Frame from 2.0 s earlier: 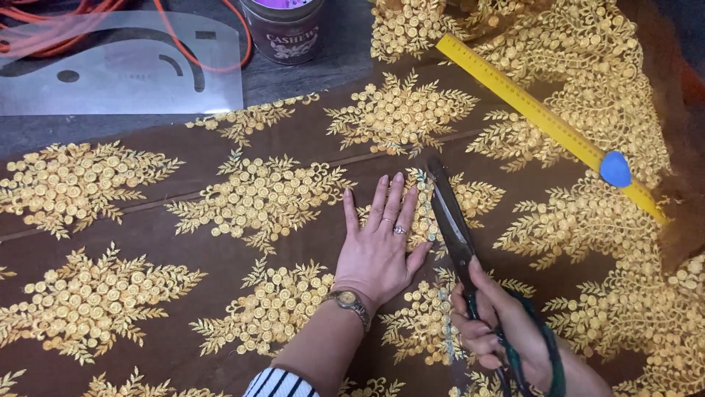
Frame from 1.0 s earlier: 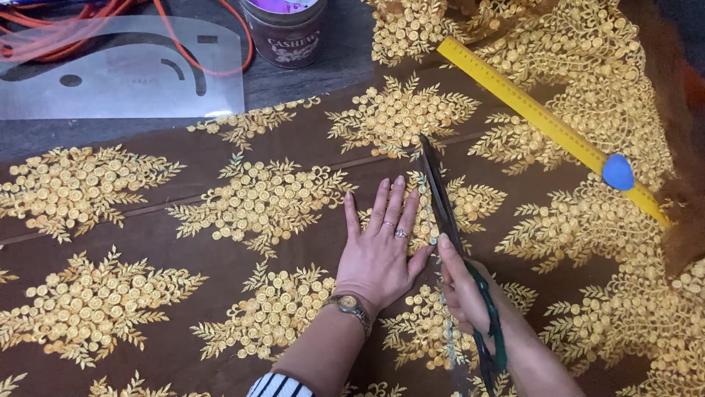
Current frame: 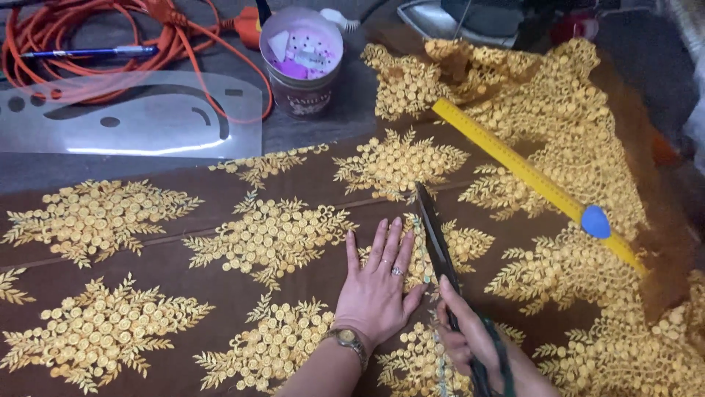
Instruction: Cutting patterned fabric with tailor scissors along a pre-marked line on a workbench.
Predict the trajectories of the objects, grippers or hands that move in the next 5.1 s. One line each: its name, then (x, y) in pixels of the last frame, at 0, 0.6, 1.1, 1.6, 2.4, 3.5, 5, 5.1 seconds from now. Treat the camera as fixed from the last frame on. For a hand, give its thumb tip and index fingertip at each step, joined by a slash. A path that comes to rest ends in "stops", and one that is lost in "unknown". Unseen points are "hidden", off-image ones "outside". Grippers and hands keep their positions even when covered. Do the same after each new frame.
tailor scissors with green handles: (452, 287) (482, 263) (504, 229) (504, 201) (499, 180) (507, 179) (459, 174) (458, 173)
left hand: (428, 284)/(412, 231) (435, 282)/(419, 230) (439, 284)/(426, 231) (438, 285)/(427, 229) (439, 279)/(427, 223) (438, 282)/(424, 227) stops
right hand: (443, 275)/(450, 320) (484, 256)/(475, 295) (509, 222)/(510, 255) (504, 204)/(516, 228) (500, 193)/(509, 210) (576, 226)/(505, 191) (451, 190)/(445, 197) (451, 189)/(442, 190)

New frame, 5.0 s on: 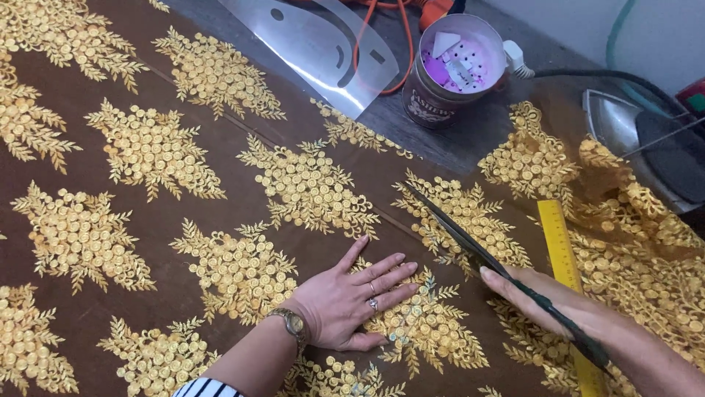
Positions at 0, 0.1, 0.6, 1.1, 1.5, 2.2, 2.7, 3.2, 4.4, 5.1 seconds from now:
tailor scissors with green handles: (501, 272) (500, 271) (511, 283) (464, 334) (403, 296) (413, 277) (411, 277) (439, 304) (535, 281) (504, 253)
left hand: (389, 343)/(420, 286) (389, 343)/(420, 286) (387, 344)/(418, 286) (385, 348)/(414, 292) (379, 351)/(406, 290) (376, 346)/(401, 294) (374, 343)/(403, 287) (364, 267)/(377, 206) (400, 279)/(404, 227) (394, 276)/(401, 230)
right hand: (479, 278)/(471, 281) (479, 277)/(474, 273) (487, 284)/(488, 304) (466, 318)/(442, 369) (414, 266)/(378, 309) (426, 240)/(396, 285) (433, 238)/(395, 284) (453, 274)/(418, 320) (594, 318)/(539, 284) (522, 273)/(500, 253)

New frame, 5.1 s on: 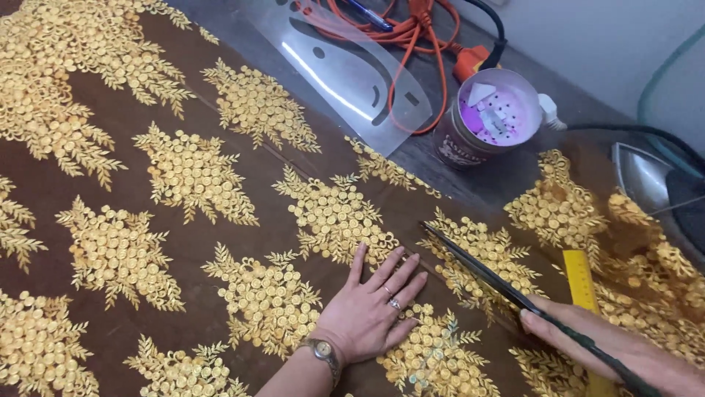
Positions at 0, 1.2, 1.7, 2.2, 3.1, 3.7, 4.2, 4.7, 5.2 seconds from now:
tailor scissors with green handles: (529, 308) (504, 286) (486, 267) (489, 263) (489, 261) (516, 279) (560, 302) (549, 297) (545, 295)
brown fabric with gold embroidery: (622, 309) (622, 309) (622, 309) (622, 309) (622, 309) (622, 309) (622, 309) (666, 364) (650, 360)
left hand: (418, 323)/(427, 275) (415, 325)/(423, 276) (414, 325)/(423, 276) (413, 326)/(422, 276) (329, 270)/(329, 221) (328, 270)/(331, 221) (425, 293)/(425, 270) (467, 306)/(473, 292) (478, 324)/(483, 306)
right hand: (547, 331)/(523, 306) (527, 271)/(496, 287) (461, 266)/(477, 289) (465, 268)/(462, 266) (477, 267)/(477, 292) (493, 272)/(496, 309) (592, 327)/(553, 309) (517, 305)/(524, 306) (518, 304)/(518, 305)

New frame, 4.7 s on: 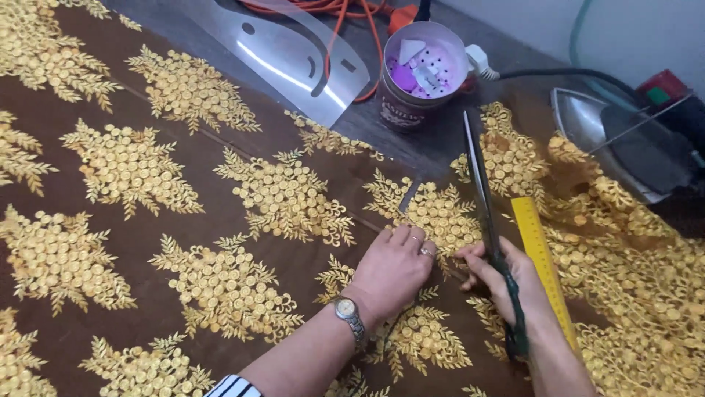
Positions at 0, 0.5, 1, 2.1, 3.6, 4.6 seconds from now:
brown fabric with gold embroidery: (589, 287) (578, 287) (573, 279) (596, 285) (593, 283) (588, 279)
left hand: (418, 265)/(423, 251) (428, 280)/(432, 262) (499, 376)/(517, 355) (357, 203)/(322, 154) (427, 276)/(425, 221) (396, 263)/(401, 223)
right hand: (466, 258)/(472, 258) (467, 256)/(468, 258) (467, 258)/(472, 257) (457, 246)/(450, 251) (468, 247)/(466, 249) (467, 245)/(466, 246)

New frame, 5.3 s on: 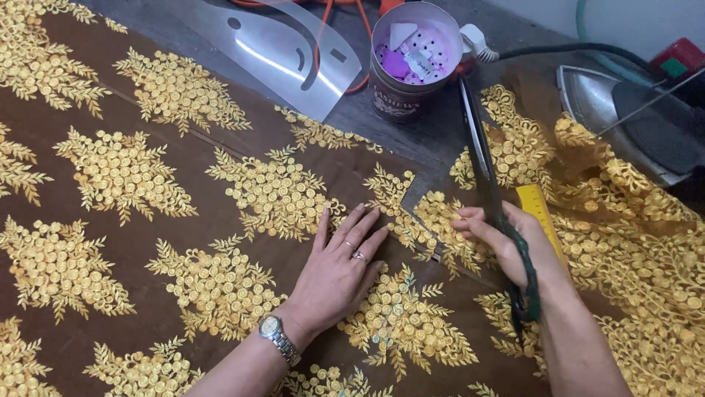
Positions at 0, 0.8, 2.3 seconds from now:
tailor scissors with green handles: (496, 218) (585, 339) (476, 327)
brown fabric with gold embroidery: (600, 270) (634, 346) (622, 357)
left hand: (385, 265)/(387, 228) outside/(328, 380) (373, 302)/(368, 297)
right hand: (466, 219)/(458, 215) (542, 334)/(545, 336) (443, 327)/(447, 325)

